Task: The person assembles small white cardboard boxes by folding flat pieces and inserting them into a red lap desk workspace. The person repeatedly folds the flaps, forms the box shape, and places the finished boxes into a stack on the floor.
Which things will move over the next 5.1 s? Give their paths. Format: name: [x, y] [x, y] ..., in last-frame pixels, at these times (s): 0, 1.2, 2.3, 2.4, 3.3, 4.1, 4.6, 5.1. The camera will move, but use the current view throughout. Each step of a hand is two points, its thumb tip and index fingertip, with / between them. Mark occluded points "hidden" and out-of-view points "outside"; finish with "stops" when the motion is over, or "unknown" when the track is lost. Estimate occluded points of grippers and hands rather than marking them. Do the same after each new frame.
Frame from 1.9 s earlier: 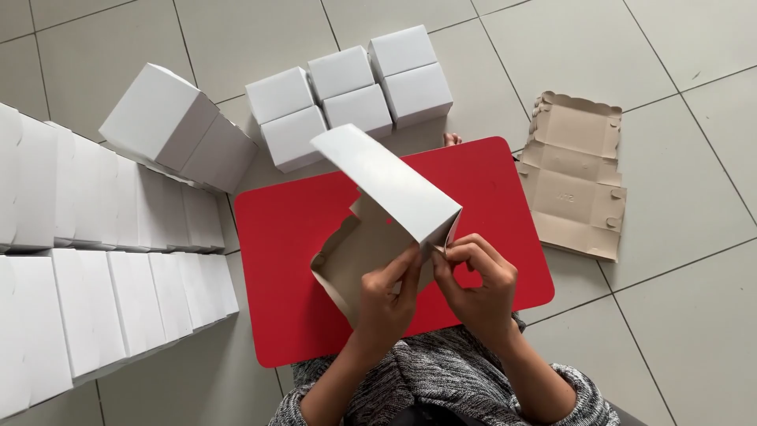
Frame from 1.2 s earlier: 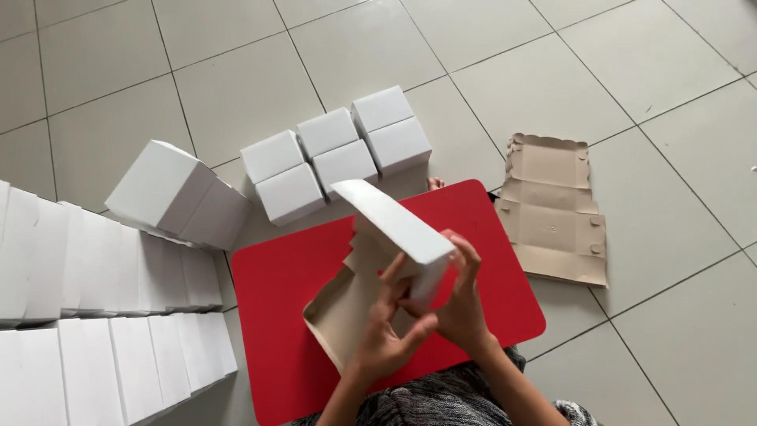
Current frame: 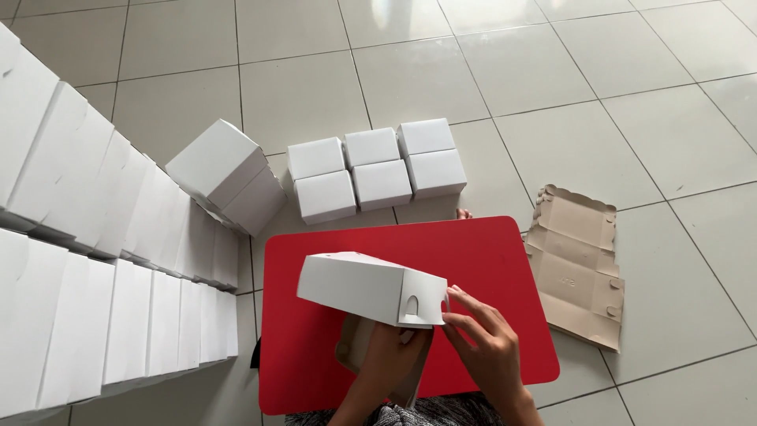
white cardboard box: [378, 310] [403, 301] [462, 291] [465, 292] [454, 288] [449, 292] [447, 288] [444, 286]
left hand: [426, 324]/[433, 313] [445, 333]/[443, 314] [498, 341]/[501, 334] [483, 332]/[479, 353] [455, 281]/[457, 288] [461, 290]/[460, 287] [459, 306]/[458, 296] [469, 317]/[475, 318]
right hand: [442, 319]/[445, 321] [445, 332]/[459, 324] [527, 304]/[529, 257] [520, 299]/[528, 256] [469, 347]/[472, 271] [471, 281]/[475, 281] [459, 286]/[460, 278] [452, 297]/[454, 269]

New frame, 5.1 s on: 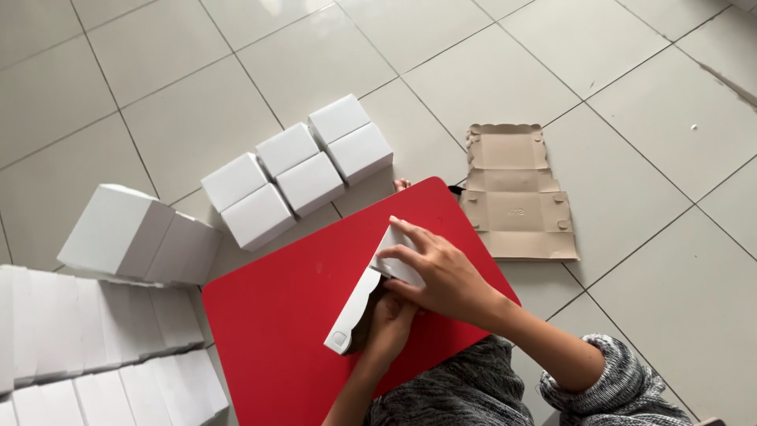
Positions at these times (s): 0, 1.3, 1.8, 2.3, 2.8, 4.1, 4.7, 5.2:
white cardboard box: [381, 275] [381, 263] [389, 258] [411, 261] [434, 293] [402, 262] [394, 268] [336, 244]
left hand: [418, 292]/[425, 290] [410, 281]/[417, 270] [404, 281]/[415, 265] [296, 271]/[303, 238] [389, 299]/[392, 264] [419, 311]/[407, 245] [410, 316]/[402, 247] [331, 297]/[305, 275]
right hand: [388, 285]/[381, 258] [419, 271]/[436, 285] [424, 288]/[416, 275] [485, 217]/[468, 217] [440, 247]/[445, 217] [425, 268]/[427, 243] [429, 264]/[424, 247] [368, 235]/[369, 226]

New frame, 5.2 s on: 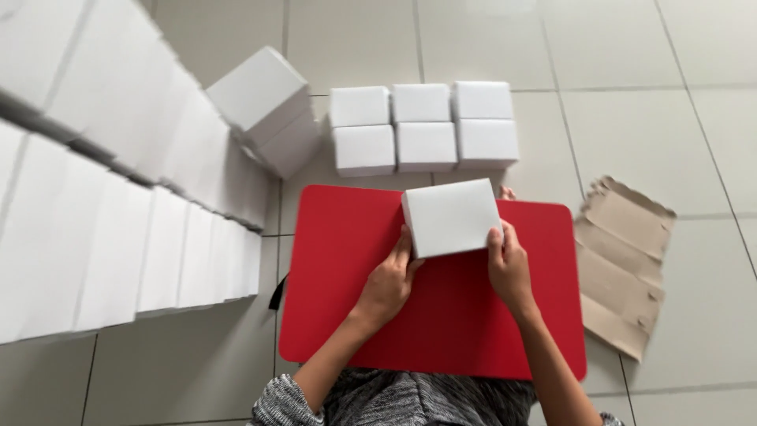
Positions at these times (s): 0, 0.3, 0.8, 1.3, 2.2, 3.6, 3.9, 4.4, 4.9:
white cardboard box: [452, 218] [386, 147] [225, 36] [232, 59] [287, 56] stops
scalloped cardboard box blank: [621, 265] [621, 265] [621, 265] [621, 265] [621, 265] [624, 253] [624, 249] [677, 238] [679, 187]
left hand: [424, 263]/[408, 229] [359, 202]/[355, 184] [274, 124]/[233, 102] [280, 135]/[241, 111] [485, 249]/[501, 219] [571, 296]/[577, 280] [574, 277]/[574, 280] [676, 244]/[675, 244] [684, 192]/[683, 200]
right hand: [493, 228]/[491, 219] [441, 151]/[432, 144] [287, 33]/[286, 37] [280, 52]/[282, 58] [568, 218]/[613, 203] [619, 312]/[617, 307] [631, 312]/[629, 303] [706, 294]/[710, 293] outside

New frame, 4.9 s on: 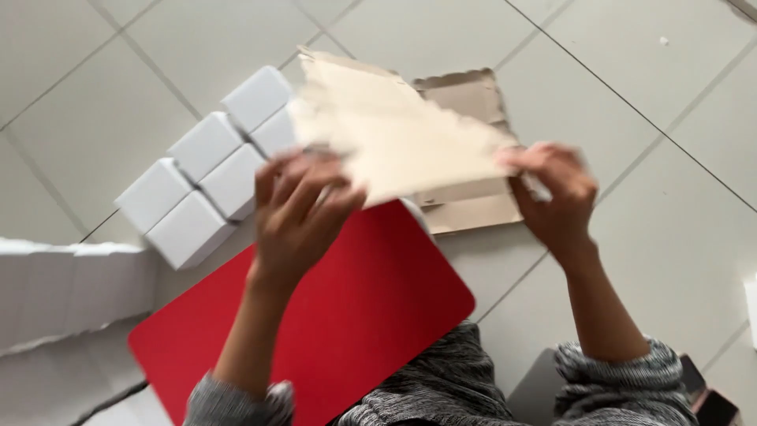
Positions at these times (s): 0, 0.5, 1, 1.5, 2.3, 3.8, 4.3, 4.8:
scalloped cardboard box blank: [396, 133] [272, 293] [273, 289] [281, 317] [298, 319] [300, 323] [303, 327] [300, 332]
left hand: [353, 184]/[357, 194] [267, 397]/[265, 392] [291, 343]/[272, 317] outside/[284, 381] [267, 342]/[251, 337] [259, 321]/[215, 310] [252, 327]/[233, 291] [280, 308]/[240, 291]
right hand: [507, 165]/[504, 164] [357, 315]/[358, 309] [333, 315]/[319, 292] [378, 374]/[342, 336] [330, 293]/[317, 277] [307, 304]/[285, 273] [265, 309]/[257, 279] [289, 308]/[283, 271]

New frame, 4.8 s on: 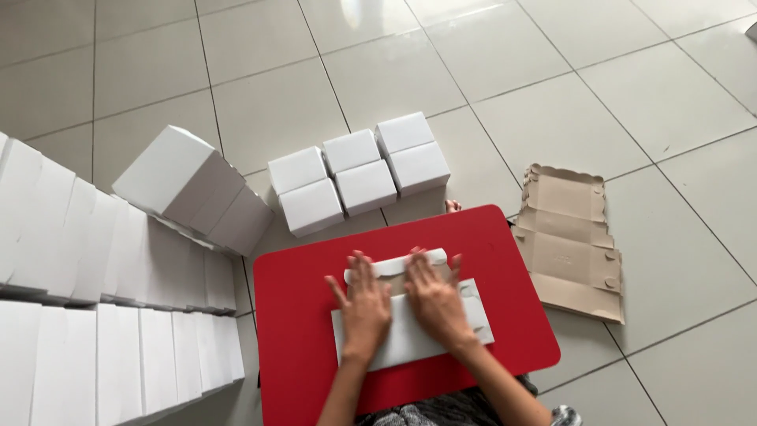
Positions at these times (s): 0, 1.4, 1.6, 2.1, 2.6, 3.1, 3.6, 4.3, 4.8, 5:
scalloped cardboard box blank: [402, 311] [405, 307] [406, 308] [405, 308] [410, 274] [402, 279] [396, 283] [387, 275] stops
left hand: [389, 287]/[369, 257] [376, 284]/[358, 256] [397, 286]/[385, 256] [361, 276]/[373, 260] [376, 280]/[370, 282] [445, 299]/[438, 288] [427, 306]/[429, 298] [421, 313]/[423, 297] [429, 324]/[428, 301] [438, 332]/[431, 301]
right hand: [403, 286]/[405, 257] [425, 278]/[425, 251] [402, 288]/[401, 261] [432, 278]/[436, 241] [471, 257]/[474, 255] [450, 291]/[451, 294] [437, 312]/[442, 313] [431, 315]/[431, 313] [436, 316]/[439, 319] [438, 315]/[439, 318]

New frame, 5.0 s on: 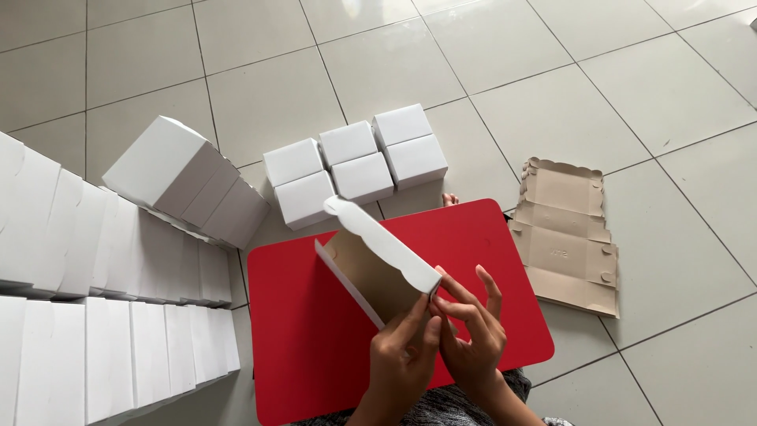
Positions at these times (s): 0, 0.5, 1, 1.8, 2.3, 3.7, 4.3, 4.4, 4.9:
scalloped cardboard box blank: [381, 266] [370, 238] [394, 277] [375, 281] [369, 287] [392, 250] [394, 245] [396, 244] [370, 275]
left hand: [434, 323]/[427, 292] [395, 281]/[399, 282] [325, 314]/[339, 320] [399, 327]/[393, 311] [420, 342]/[410, 309] [432, 329]/[427, 280] [407, 299]/[419, 278] [405, 296]/[417, 277] [420, 314]/[427, 325]
right hand: [434, 307]/[435, 310] [446, 288]/[448, 265] [473, 248]/[471, 247] [415, 325]/[418, 320] [415, 317]/[418, 312] [479, 252]/[490, 228] [490, 212]/[488, 196] [485, 219]/[487, 195] [418, 325]/[422, 285]

